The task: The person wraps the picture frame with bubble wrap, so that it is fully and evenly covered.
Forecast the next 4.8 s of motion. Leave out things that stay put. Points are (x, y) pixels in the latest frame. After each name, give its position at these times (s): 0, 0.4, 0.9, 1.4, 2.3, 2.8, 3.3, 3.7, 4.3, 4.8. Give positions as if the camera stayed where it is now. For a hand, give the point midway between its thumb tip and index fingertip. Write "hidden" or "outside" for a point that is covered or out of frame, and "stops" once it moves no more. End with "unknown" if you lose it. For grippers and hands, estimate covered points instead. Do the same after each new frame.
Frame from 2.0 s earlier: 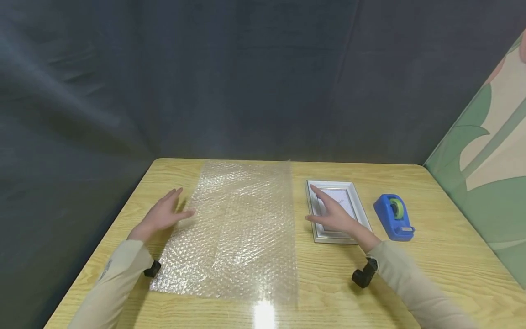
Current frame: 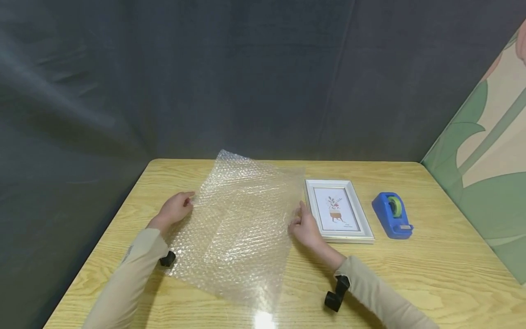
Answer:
clear bubble wrap sheet: (240, 224) (236, 227) (238, 227) (245, 223) (250, 221) (257, 222) stops
white picture frame: (337, 209) (337, 209) (337, 209) (337, 209) (337, 209) (337, 209) (337, 209) (337, 209) (358, 185) (362, 192)
left hand: (199, 198) (184, 214) (179, 225) (175, 224) (170, 236) (175, 218) (247, 188) (297, 186) (329, 200) (329, 205)
right hand: (303, 214) (307, 196) (305, 197) (307, 192) (306, 195) (309, 190) (336, 179) (357, 179) (361, 189) (368, 198)

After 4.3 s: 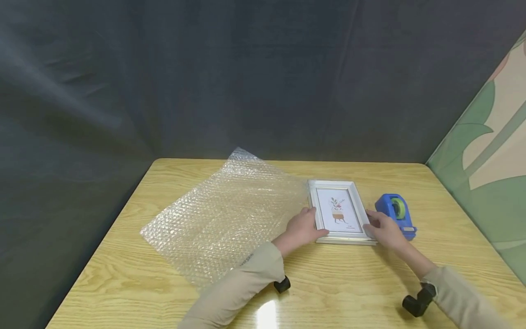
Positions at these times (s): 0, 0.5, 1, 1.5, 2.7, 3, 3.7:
white picture frame: (340, 211) (344, 221) (345, 224) (345, 226) (337, 207) (309, 200) (254, 194)
left hand: (328, 220) (328, 225) (328, 227) (328, 228) (315, 207) (287, 202) (236, 197)
right hand: (372, 218) (377, 230) (374, 223) (373, 226) (368, 208) (341, 201) (288, 199)

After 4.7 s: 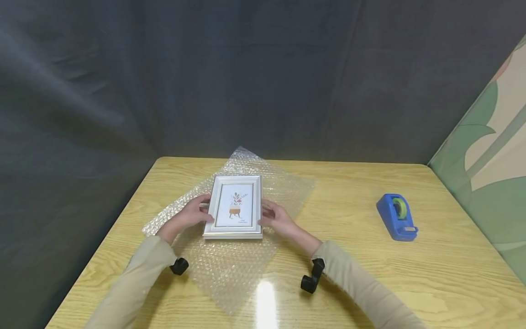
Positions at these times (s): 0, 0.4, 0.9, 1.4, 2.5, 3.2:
left hand: (218, 208) (219, 211) (217, 222) (218, 223) (223, 207) (225, 204)
right hand: (264, 211) (264, 214) (267, 225) (266, 225) (268, 250) (255, 258)

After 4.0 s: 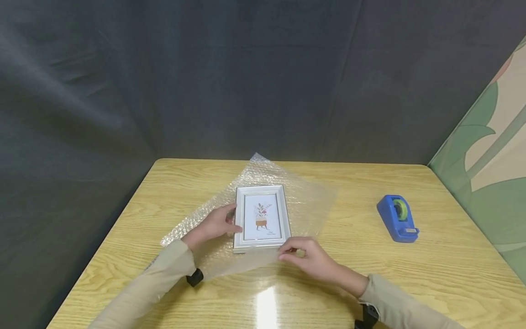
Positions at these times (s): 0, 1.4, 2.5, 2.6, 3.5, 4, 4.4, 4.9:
clear bubble wrap sheet: (256, 222) (259, 219) (259, 220) (258, 219) (271, 228) stops
white picture frame: (261, 217) (265, 219) (266, 219) (266, 219) (276, 230) stops
left hand: (248, 216) (249, 208) (255, 218) (252, 218) (259, 228) stops
right hand: (285, 258) (286, 221) (291, 220) (291, 221) (303, 214) (300, 180) stops

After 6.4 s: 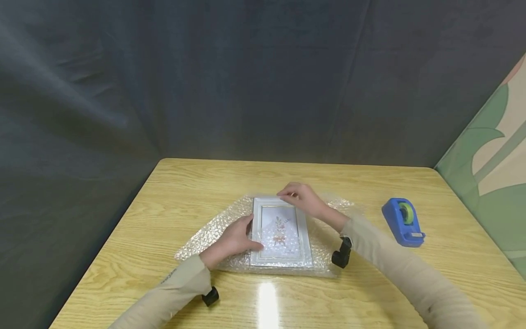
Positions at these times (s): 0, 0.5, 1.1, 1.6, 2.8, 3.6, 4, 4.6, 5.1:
left hand: (264, 230) (264, 230) (264, 230) (268, 225) (279, 233) stops
right hand: (285, 197) (289, 220) (287, 230) (288, 232) (348, 207) (375, 209) (363, 217) (335, 215) (304, 214)

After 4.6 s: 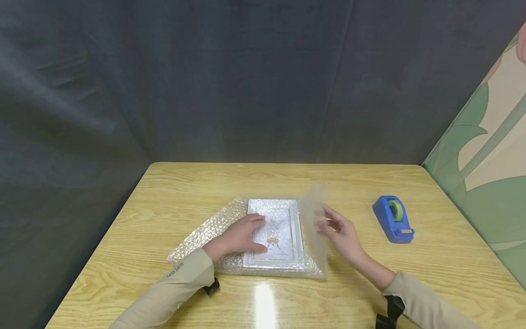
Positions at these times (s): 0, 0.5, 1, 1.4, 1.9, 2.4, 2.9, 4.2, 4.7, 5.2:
clear bubble wrap sheet: (261, 236) (257, 236) (256, 235) (256, 235) (256, 235) (256, 236) (257, 235) (255, 229) stops
right hand: (327, 214) (296, 215) (283, 219) (279, 226) (276, 230) (278, 231) (295, 225) (284, 221) unknown

